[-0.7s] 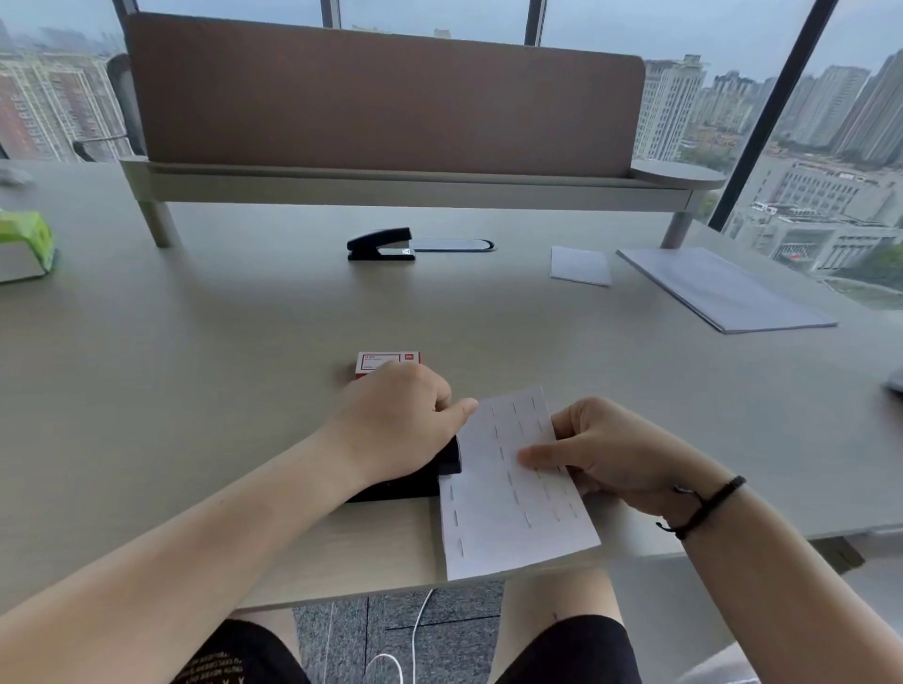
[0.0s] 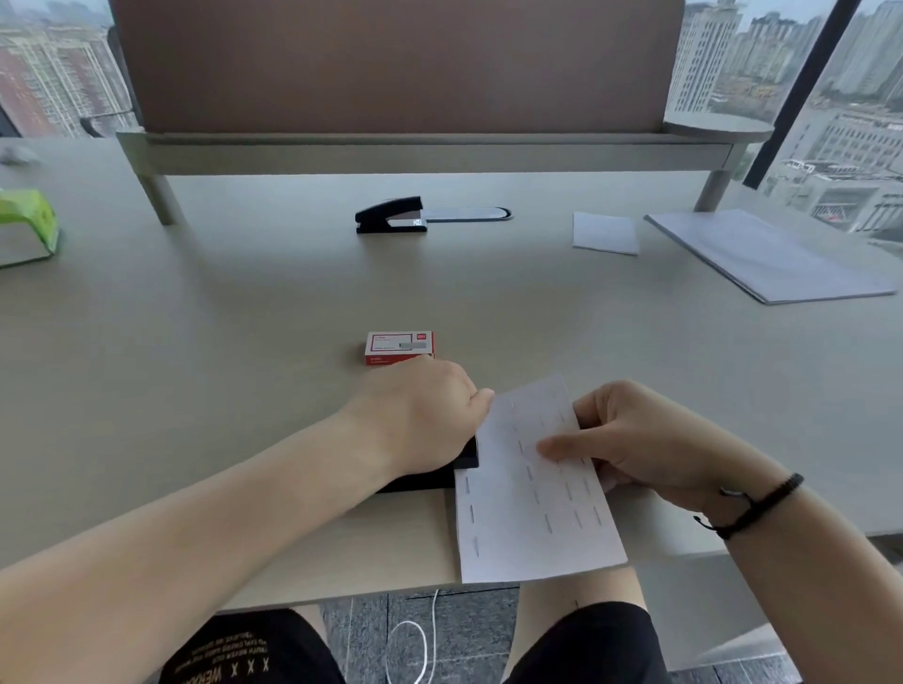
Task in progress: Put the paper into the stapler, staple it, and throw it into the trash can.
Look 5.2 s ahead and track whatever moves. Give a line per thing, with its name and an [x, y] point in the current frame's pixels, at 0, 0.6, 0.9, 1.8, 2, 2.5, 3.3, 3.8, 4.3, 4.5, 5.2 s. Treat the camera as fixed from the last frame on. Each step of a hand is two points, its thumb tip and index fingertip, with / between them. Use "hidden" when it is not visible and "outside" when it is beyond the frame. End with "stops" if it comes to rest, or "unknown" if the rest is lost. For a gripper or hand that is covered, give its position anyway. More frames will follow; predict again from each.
white stapled paper: [533, 484] [531, 486] [539, 477] [603, 384] [556, 346] [553, 371] outside outside outside outside outside
black stapler: [426, 472] [428, 472] [446, 463] stops
left hand: [488, 377]/[439, 413] [488, 379]/[436, 417] [441, 317]/[396, 378] [505, 381]/[502, 397] [483, 361]/[484, 381] [485, 375]/[498, 389] outside outside outside outside outside
right hand: [543, 452]/[547, 467] [541, 448]/[533, 459] [550, 444]/[549, 458] [614, 383]/[591, 411] [664, 331]/[583, 350] [616, 377]/[592, 396] outside outside outside outside outside

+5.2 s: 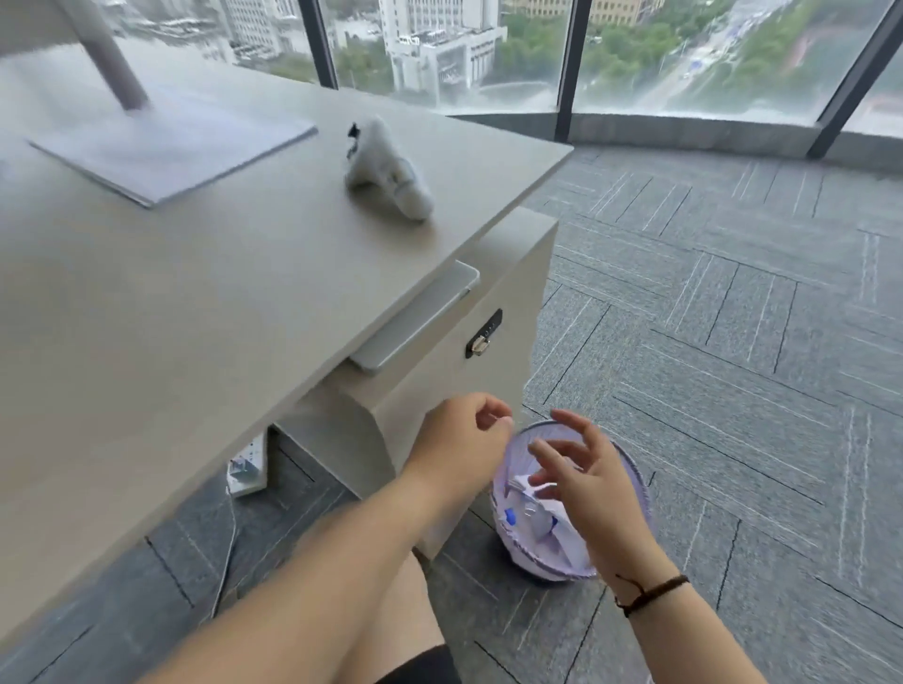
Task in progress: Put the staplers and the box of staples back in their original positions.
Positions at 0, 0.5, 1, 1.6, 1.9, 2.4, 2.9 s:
right hand: [535, 445]/[545, 417] outside unknown

